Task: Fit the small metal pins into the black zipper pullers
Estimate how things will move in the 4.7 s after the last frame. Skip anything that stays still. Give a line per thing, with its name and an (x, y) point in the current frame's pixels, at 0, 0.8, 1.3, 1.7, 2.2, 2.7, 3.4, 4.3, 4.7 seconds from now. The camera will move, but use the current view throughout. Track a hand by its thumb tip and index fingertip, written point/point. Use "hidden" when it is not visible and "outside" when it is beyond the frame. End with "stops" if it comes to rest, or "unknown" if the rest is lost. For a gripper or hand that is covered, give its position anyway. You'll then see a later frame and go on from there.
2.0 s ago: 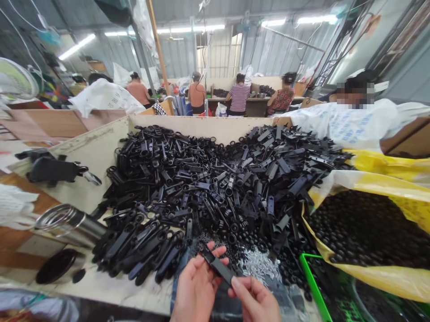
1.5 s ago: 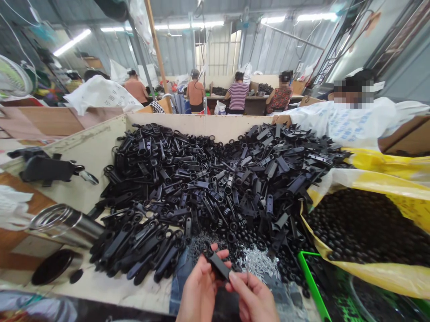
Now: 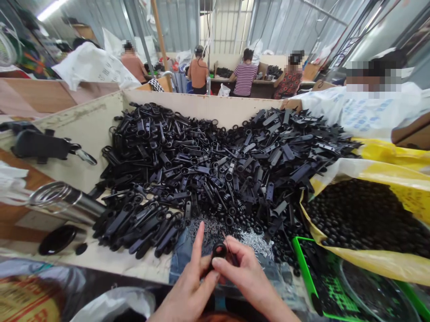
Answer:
black plastic puller with ring end: (215, 259) (145, 241) hidden hidden hidden hidden hidden hidden hidden
black plastic puller with ring end: hidden hidden hidden (176, 198) (187, 187) (203, 249) (219, 254) (214, 268) (215, 264)
thin metal pick tool: (226, 245) (194, 212) (181, 198) (205, 192) (241, 201) (244, 210) (249, 230) (238, 257) (232, 259)
left hand: (218, 267)/(204, 229) (158, 236)/(155, 220) (153, 229)/(152, 213) (171, 202)/(175, 195) (185, 191)/(186, 185) (208, 249)/(198, 247) (224, 240)/(228, 256) (219, 263)/(229, 251) (223, 266)/(227, 256)
right hand: (212, 257)/(220, 263) (209, 242)/(205, 233) (190, 200)/(186, 203) (215, 202)/(206, 198) (250, 206)/(243, 204) (244, 213)/(239, 209) (235, 232)/(232, 233) (232, 251)/(224, 256) (232, 256)/(221, 259)

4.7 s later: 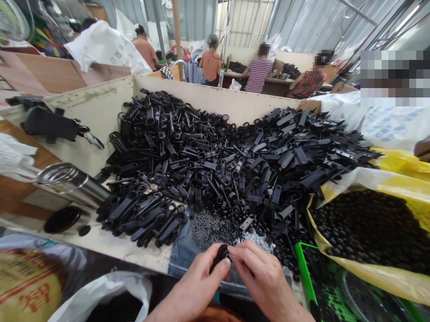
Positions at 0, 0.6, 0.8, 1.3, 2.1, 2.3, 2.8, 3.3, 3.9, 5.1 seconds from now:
black plastic puller with ring end: (218, 260) (213, 265) (201, 269) (201, 267) (206, 247) (212, 243) (212, 245) (209, 247) (188, 249) (195, 250)
thin metal pick tool: (236, 258) (232, 253) (232, 250) (231, 244) (230, 235) (236, 234) (218, 235) (227, 253) (226, 251) (231, 239)
left hand: (225, 263)/(229, 254) (208, 274)/(214, 247) (207, 279)/(207, 256) (209, 270)/(205, 261) (207, 245)/(208, 253) (207, 246)/(212, 247) (205, 245)/(212, 242) (203, 247)/(212, 245) (205, 245)/(200, 246) (212, 244)/(210, 247)
right hand: (236, 255)/(224, 256) (219, 258)/(213, 252) (211, 258)/(206, 254) (210, 255)/(203, 253) (228, 238)/(226, 246) (234, 238)/(232, 245) (225, 236)/(223, 243) (230, 252)/(227, 259) (228, 253)/(224, 260) (218, 245)/(214, 249)

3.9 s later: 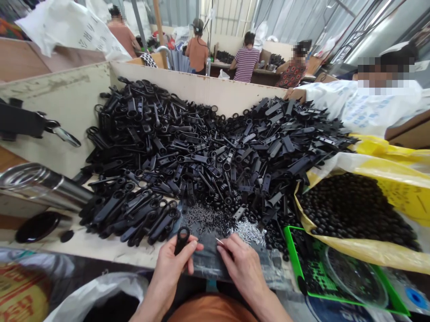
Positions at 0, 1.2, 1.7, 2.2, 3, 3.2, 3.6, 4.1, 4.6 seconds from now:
black plastic puller with ring end: (181, 243) (189, 244) (191, 242) (191, 242) (196, 247) (196, 245) (204, 240) (208, 247) (208, 243)
thin metal pick tool: (220, 241) (223, 229) (221, 232) (220, 250) (226, 250) (226, 250) (232, 249) (225, 246) (213, 248)
left hand: (198, 238)/(194, 239) (206, 236)/(204, 239) (205, 234)/(203, 237) (207, 238)/(205, 240) (207, 244)/(211, 237) (209, 245)/(211, 233) (219, 243)/(215, 225) (217, 256)/(215, 239) (214, 253)/(218, 235)
right hand: (221, 243)/(218, 250) (211, 236)/(207, 241) (208, 235)/(204, 239) (211, 245)/(207, 249) (212, 247)/(209, 255) (211, 249)/(209, 251) (218, 248)/(217, 252) (218, 242)/(213, 241) (217, 239)/(213, 248)

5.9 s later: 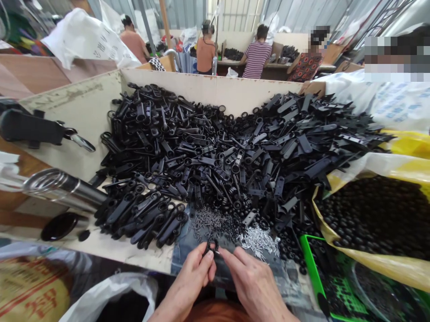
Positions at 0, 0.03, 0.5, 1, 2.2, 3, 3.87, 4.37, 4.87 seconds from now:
black plastic puller with ring end: (210, 251) (210, 251) (208, 251) (209, 253) (208, 240) (203, 238) hidden hidden hidden
thin metal pick tool: (218, 253) (218, 252) (214, 253) hidden hidden hidden (214, 184) hidden hidden
left hand: (216, 247)/(217, 255) (216, 247)/(217, 255) (216, 245)/(216, 249) (218, 252)/(213, 246) (205, 236)/(209, 223) (208, 233)/(208, 225) (157, 208)/(154, 191) (219, 213)/(231, 245) unknown
right hand: (233, 262)/(218, 249) (233, 262)/(218, 249) (231, 264)/(218, 250) (230, 281)/(227, 273) (215, 243)/(209, 236) (211, 239)/(212, 247) (218, 189)/(217, 193) (230, 227)/(229, 232) (257, 190)/(252, 192)

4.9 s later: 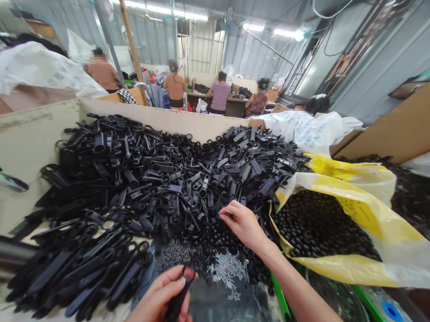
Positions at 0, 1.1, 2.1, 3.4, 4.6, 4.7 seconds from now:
black plastic puller with ring end: hidden (172, 302) (174, 314) outside (178, 286) (177, 286)
right hand: (223, 215)/(219, 218) (190, 281)/(181, 272) (191, 313)/(184, 283) (178, 313)/(174, 303) (196, 276)/(193, 284) (198, 275)/(194, 282)

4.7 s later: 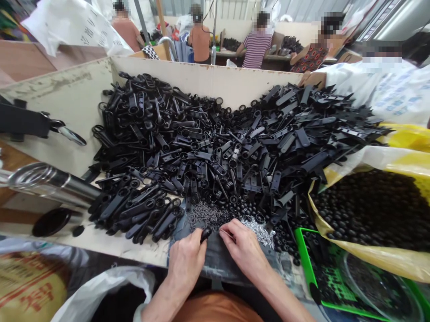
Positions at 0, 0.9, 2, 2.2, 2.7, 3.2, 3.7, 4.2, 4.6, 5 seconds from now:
black plastic puller with ring end: (205, 235) (186, 233) (190, 248) (191, 247) (197, 246) (196, 246) (208, 252) (211, 257) (208, 253) (210, 250)
left hand: (200, 238)/(205, 239) (201, 226)/(197, 241) (203, 242)/(198, 262) (205, 242)/(202, 257) (212, 240)/(210, 251) (215, 241)/(212, 253) (221, 247)/(214, 259) (225, 255)/(221, 253) (217, 270)/(218, 240) (215, 263)/(217, 238)
right hand: (224, 231)/(220, 236) (225, 225)/(222, 229) (237, 250)/(229, 247) (237, 250)/(232, 253) (228, 245)/(225, 251) (217, 245)/(214, 252) (224, 253)/(219, 255) (227, 250)/(222, 249) (217, 248)/(212, 248) (215, 248)/(212, 255)

